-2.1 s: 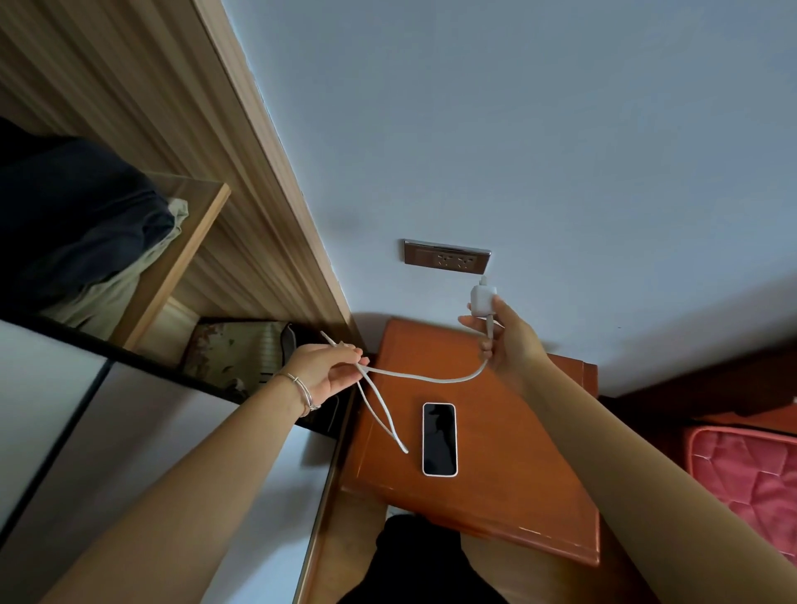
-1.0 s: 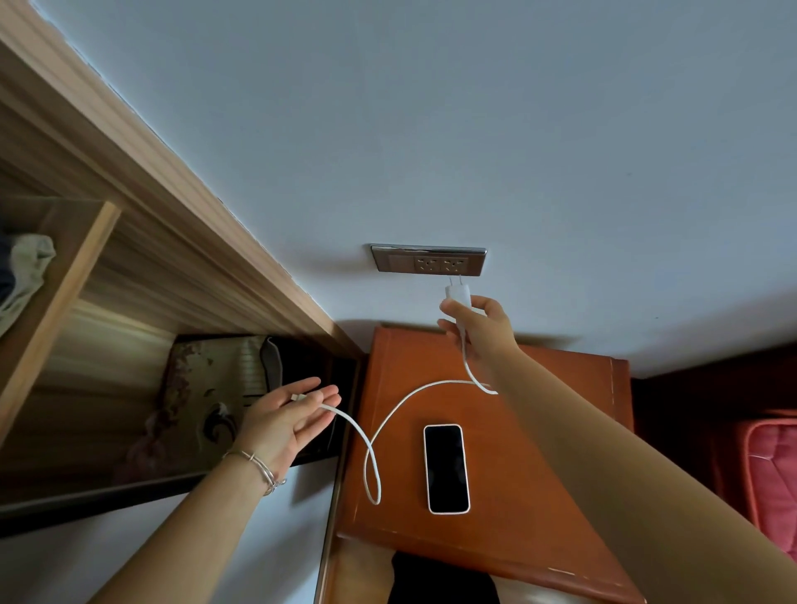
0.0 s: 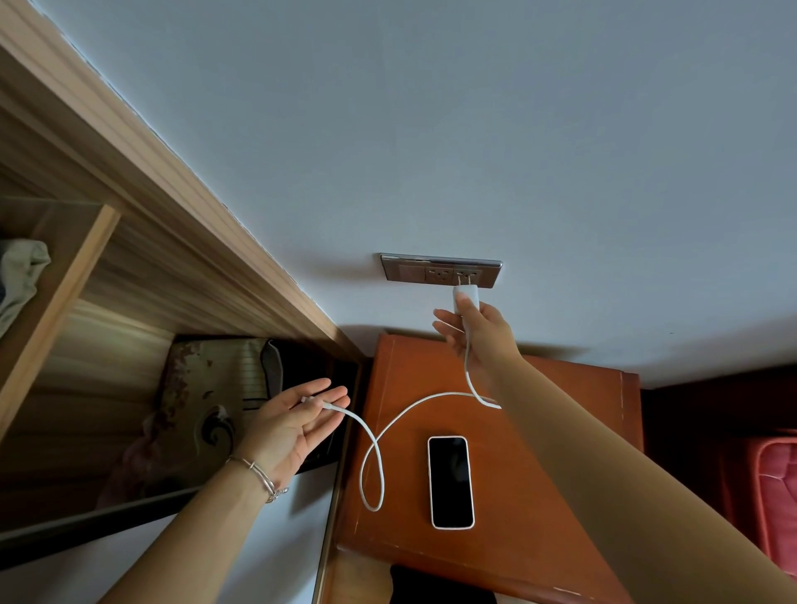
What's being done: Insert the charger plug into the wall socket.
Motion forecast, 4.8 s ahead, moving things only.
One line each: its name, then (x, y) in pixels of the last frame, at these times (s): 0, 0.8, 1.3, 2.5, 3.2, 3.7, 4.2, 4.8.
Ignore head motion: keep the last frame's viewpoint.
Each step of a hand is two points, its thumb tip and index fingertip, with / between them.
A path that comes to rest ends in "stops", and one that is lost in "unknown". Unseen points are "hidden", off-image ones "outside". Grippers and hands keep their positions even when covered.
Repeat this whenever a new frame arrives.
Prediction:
white charger with cable: (466, 296) (467, 292) (464, 281) (463, 280) (463, 281) (462, 283) (458, 288) (457, 321)
left hand: (323, 402)/(334, 384) (321, 393)/(332, 376) (315, 370)/(327, 352) (320, 344)/(329, 327) (314, 362)/(322, 348) (319, 368)/(328, 354) (314, 380)/(316, 374) (307, 464)/(316, 451)
right hand: (459, 290)/(454, 302) (465, 301)/(458, 304) (462, 289)/(457, 291) (463, 291)/(459, 300) (460, 296)/(455, 304) (461, 306)/(449, 314) (463, 339)/(459, 341) (547, 445)/(530, 437)

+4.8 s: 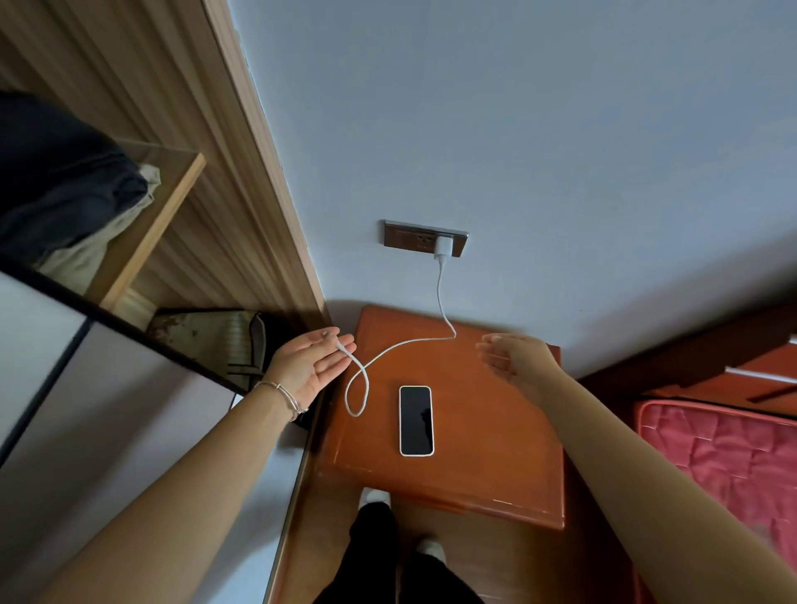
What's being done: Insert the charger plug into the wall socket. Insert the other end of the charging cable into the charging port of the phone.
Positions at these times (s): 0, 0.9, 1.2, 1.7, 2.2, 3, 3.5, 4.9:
white charger with cable: (443, 247) (502, 310) (492, 299) (468, 272) (457, 260) (467, 393) stops
smartphone in white case: (416, 421) (416, 421) (416, 421) (416, 421) (416, 421) (416, 421) (416, 421) (426, 394)
left hand: (336, 337)/(341, 332) (438, 403)/(454, 400) (443, 376)/(458, 372) (427, 329)/(433, 324) (416, 400)/(418, 391) (391, 419)/(393, 413) (394, 417)/(395, 411) (416, 393)/(416, 387)
right hand: (492, 341)/(482, 340) (517, 428)/(493, 427) (487, 419)/(467, 429) (523, 352)/(517, 363) (514, 398)/(502, 403) (471, 433)/(459, 428) (472, 429)/(460, 424) (473, 426)/(463, 437)

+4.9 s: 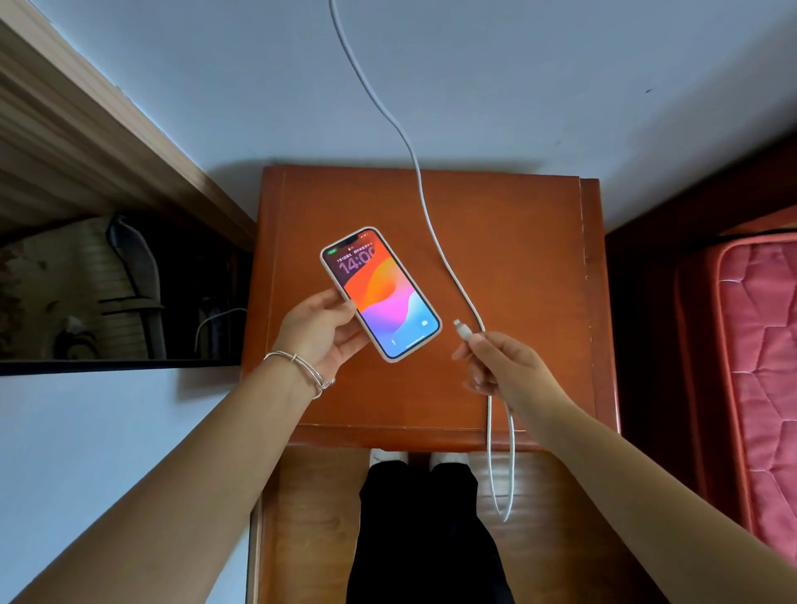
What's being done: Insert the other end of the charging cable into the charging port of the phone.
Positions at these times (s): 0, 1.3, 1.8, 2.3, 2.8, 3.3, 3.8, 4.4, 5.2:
white charger with cable: (456, 276) (461, 292) (463, 290) (464, 292) (462, 291) (465, 296) (466, 297) (465, 295) (461, 288)
smartphone in white case: (381, 294) (403, 297) (409, 299) (409, 295) (413, 302) (405, 327) (396, 327) (359, 331) (356, 336)
left hand: (358, 296)/(360, 285) (380, 302)/(379, 286) (384, 306)/(386, 291) (385, 310)/(385, 283) (388, 320)/(387, 291) (382, 341)/(384, 318) (375, 342)/(377, 319) (340, 346)/(342, 323) (343, 338)/(341, 327)
right hand: (469, 335)/(453, 359) (454, 367)/(436, 388) (455, 363)/(438, 386) (454, 365)/(437, 385) (455, 369)/(444, 390) (451, 382)/(442, 395) (447, 389)/(437, 395) (482, 386)/(477, 389) (483, 371)/(484, 377)

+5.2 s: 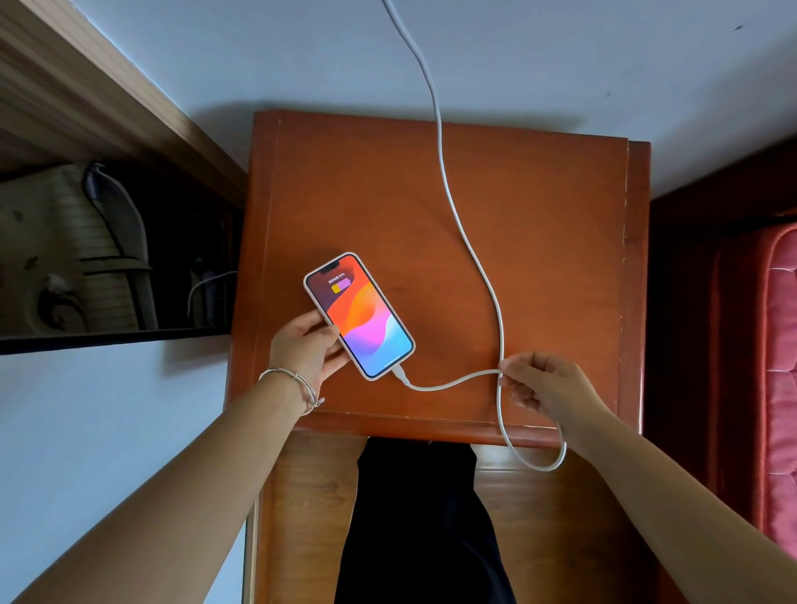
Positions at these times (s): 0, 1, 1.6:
left hand: (344, 318)/(342, 306) (326, 330)/(326, 325) (333, 340)/(332, 337)
right hand: (499, 363)/(500, 370) (496, 372)/(494, 378) (497, 387)/(496, 394)

